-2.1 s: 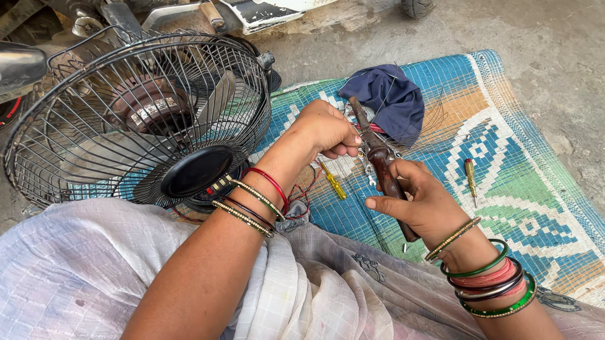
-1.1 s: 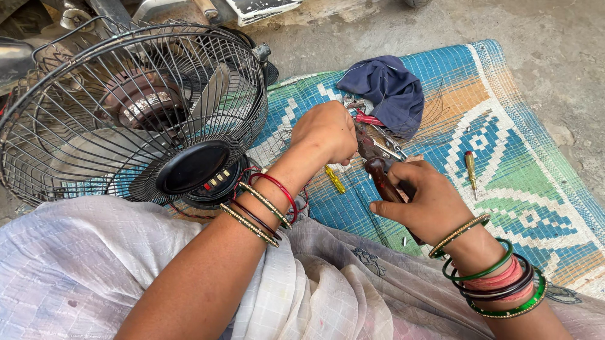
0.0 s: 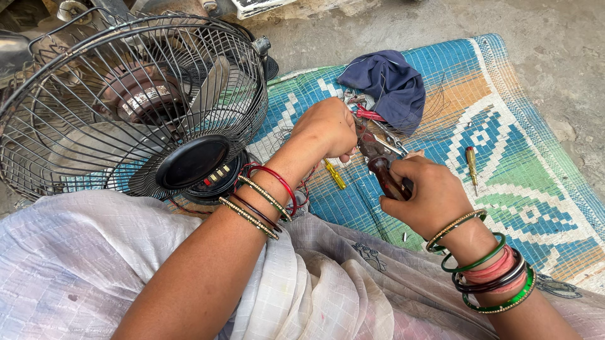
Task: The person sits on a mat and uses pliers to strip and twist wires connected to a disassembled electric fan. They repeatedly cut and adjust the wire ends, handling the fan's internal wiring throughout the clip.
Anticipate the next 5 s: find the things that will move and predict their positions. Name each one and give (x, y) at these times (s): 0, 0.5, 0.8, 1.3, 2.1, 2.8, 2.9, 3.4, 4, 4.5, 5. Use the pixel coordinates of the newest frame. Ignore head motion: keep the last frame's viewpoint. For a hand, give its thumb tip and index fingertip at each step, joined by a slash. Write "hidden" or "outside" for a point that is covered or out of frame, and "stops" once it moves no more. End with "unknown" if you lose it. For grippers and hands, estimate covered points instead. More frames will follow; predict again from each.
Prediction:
pliers with dark brown handles: (381, 166) (378, 167) (376, 172) (373, 173) (376, 179) (378, 174) (378, 174) (381, 168) (373, 165) (364, 152) (369, 157)
thin dark fan wire: (357, 140) (357, 139) (355, 139) (353, 140) (359, 145) (358, 145) (359, 145) (356, 141) (357, 133) (353, 124) (349, 128)
left hand: (348, 145)/(351, 151) (340, 150)/(346, 155) (342, 151)/(346, 155) (345, 152)/(344, 153) (340, 160)/(346, 150) (344, 166)/(339, 150) (344, 167)/(340, 149) (341, 158)/(345, 150) (354, 139)/(352, 141) (352, 128)/(350, 129) (347, 130)/(348, 129)
right hand: (385, 200)/(402, 193) (383, 198)/(393, 187) (375, 204)/(397, 201) (371, 211)/(386, 195) (377, 216)/(392, 198) (377, 209)/(398, 195) (378, 209)/(398, 196) (385, 201)/(399, 191) (390, 175)/(370, 156) (372, 193)/(358, 176) (368, 190)/(365, 178)

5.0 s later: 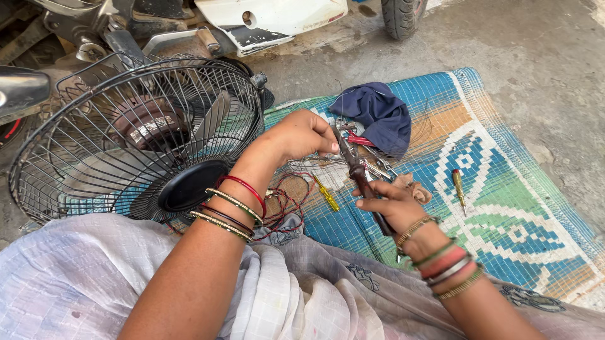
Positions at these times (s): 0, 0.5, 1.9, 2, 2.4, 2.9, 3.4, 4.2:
pliers with dark brown handles: (358, 175) (362, 202) (364, 213) (364, 213) (364, 213) (364, 213) (364, 210) (335, 166)
thin dark fan wire: (338, 148) (348, 164) (365, 148) (369, 147) (373, 173) (359, 158) (364, 163) (351, 151)
left hand: (336, 150)/(337, 149) (345, 168)/(347, 161) (356, 153)/(357, 146) (356, 156)/(360, 146) (357, 183)/(369, 177) (355, 156)/(357, 152) (356, 160)/(361, 158) (348, 153)/(352, 148)
right hand: (359, 206)/(356, 195) (372, 210)/(379, 210) (381, 157)/(384, 141) (380, 158)/(378, 144) (390, 180)/(376, 179) (377, 219)/(379, 209) (374, 231)/(378, 226) (371, 188)/(369, 185)

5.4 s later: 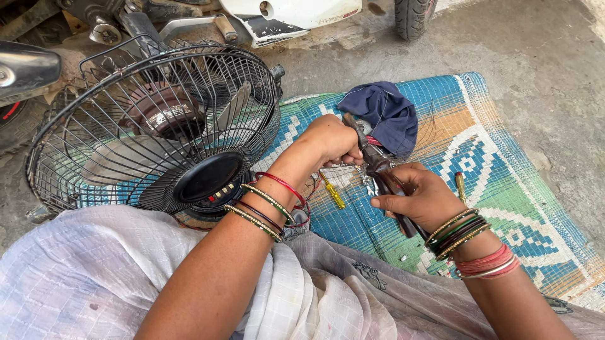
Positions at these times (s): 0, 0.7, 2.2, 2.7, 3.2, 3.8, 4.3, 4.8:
pliers with dark brown handles: (379, 170) (378, 181) (371, 192) (377, 195) (382, 191) (384, 187) (383, 189) (400, 183)
left hand: (359, 153)/(360, 156) (357, 161)/(357, 163) (356, 160)/(358, 163) (354, 169)/(352, 169) (357, 171)/(351, 167) (357, 166)/(359, 165) (357, 158)/(358, 161) (364, 146)/(364, 154)
right hand: (368, 201)/(384, 200) (371, 203)/(389, 209) (386, 201)/(378, 193) (382, 208)/(390, 213) (379, 216)/(403, 217) (379, 209)/(394, 209) (392, 199)/(379, 180) (396, 187)/(381, 187)

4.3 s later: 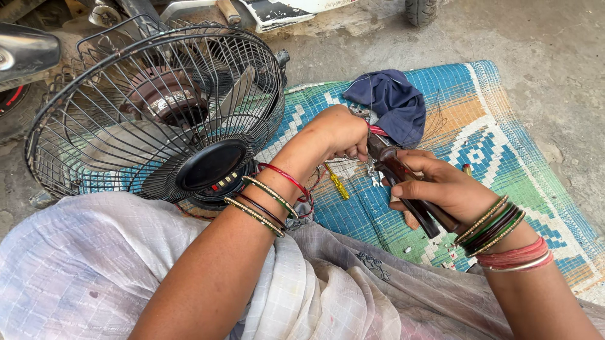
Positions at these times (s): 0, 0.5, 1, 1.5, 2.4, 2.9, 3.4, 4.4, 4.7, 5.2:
pliers with dark brown handles: (396, 170) (398, 158) (409, 148) (415, 152) (381, 149) (388, 140) (386, 142) (393, 147) (401, 133) (405, 127)
thin dark fan wire: (368, 141) (370, 135) (386, 154) (401, 144) (371, 116) (369, 117) (368, 118) (368, 121) (374, 99) (379, 98)
left hand: (363, 149)/(364, 152) (370, 136)/(371, 145) (369, 172)/(372, 171) (395, 142)/(397, 143) (368, 114)/(366, 114) (365, 116)/(365, 115) (364, 117)/(361, 119) (362, 123)/(362, 124) (371, 99)/(368, 99) (374, 99)/(371, 100)
right hand: (399, 190)/(385, 171) (404, 178)/(387, 178) (398, 150)/(398, 158) (424, 143)/(420, 154) (365, 186)/(363, 165) (371, 185)/(373, 161) (372, 188)/(374, 167) (395, 178)/(389, 167) (421, 161)/(397, 153) (450, 155)/(415, 148)

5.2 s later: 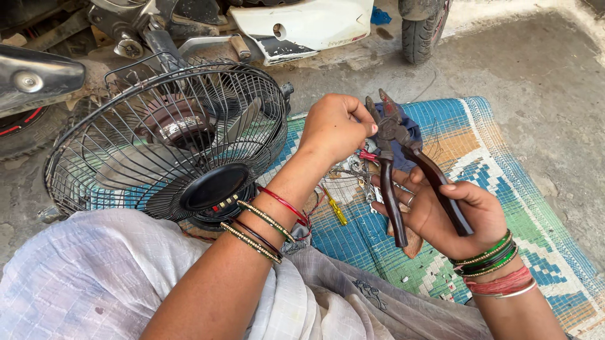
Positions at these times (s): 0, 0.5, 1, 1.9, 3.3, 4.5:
pliers with dark brown handles: (404, 158) (400, 157) (395, 165) (395, 177) (413, 154) (420, 164)
thin dark fan wire: (378, 127) (381, 133) (376, 142) (374, 148) (373, 130) (400, 123)
left hand: (373, 128)/(371, 129) (374, 137)/(373, 136) (367, 145)/(364, 146) (368, 155)/(364, 154) (366, 136)/(361, 137) (398, 118)/(392, 117)
right hand: (447, 186)/(414, 178) (440, 191)/(408, 180) (420, 203)/(399, 190) (399, 207)/(391, 202) (455, 180)/(423, 172) (452, 215)/(410, 177)

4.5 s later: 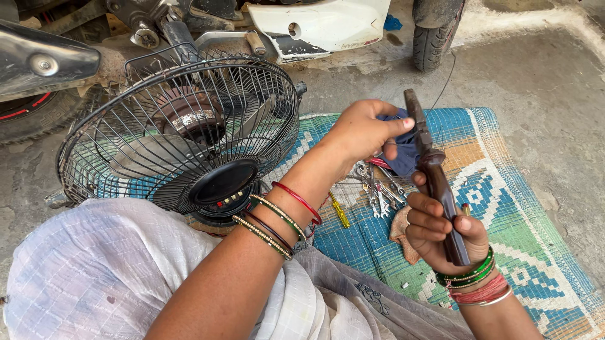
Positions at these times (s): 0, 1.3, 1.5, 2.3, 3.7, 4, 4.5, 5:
pliers with dark brown handles: (433, 168) (403, 172) (407, 171) (408, 173) (415, 180) (414, 181) (419, 179) (422, 180)
thin dark fan wire: (414, 126) (397, 138) (398, 141) (395, 146) (392, 152) (392, 144) (396, 146) (397, 148)
left hand: (414, 120)/(406, 120) (403, 119)/(382, 141) (395, 140)/(388, 147) (388, 144)/(381, 144) (388, 158)/(381, 157) (383, 150)/(383, 139) (386, 154)/(408, 139) (391, 154)/(416, 135)
right hand: (463, 221)/(421, 180) (398, 216)/(406, 207) (398, 214)/(403, 208) (394, 217)/(391, 191) (411, 212)/(408, 200) (407, 205)/(399, 192) (414, 207)/(411, 203) (416, 209)/(415, 202)

